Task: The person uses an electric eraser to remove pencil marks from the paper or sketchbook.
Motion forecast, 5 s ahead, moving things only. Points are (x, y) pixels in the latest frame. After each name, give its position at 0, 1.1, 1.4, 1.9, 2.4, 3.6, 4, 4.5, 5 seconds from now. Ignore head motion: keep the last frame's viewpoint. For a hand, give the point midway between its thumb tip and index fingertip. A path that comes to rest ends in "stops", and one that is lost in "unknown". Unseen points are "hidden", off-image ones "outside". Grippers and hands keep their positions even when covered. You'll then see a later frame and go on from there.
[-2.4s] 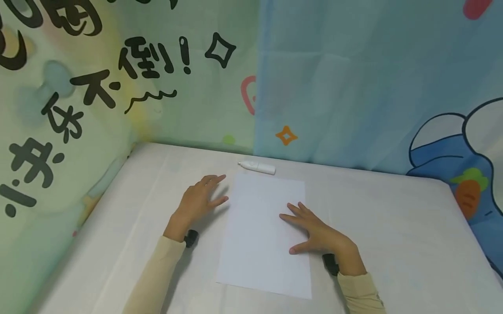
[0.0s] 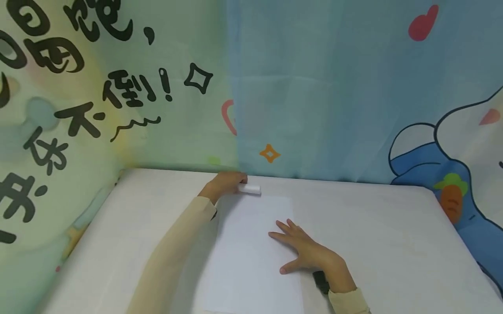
white electric eraser: (245, 189) (227, 182) (221, 183) (221, 187) (223, 185) stops
left hand: (258, 187) (247, 183) stops

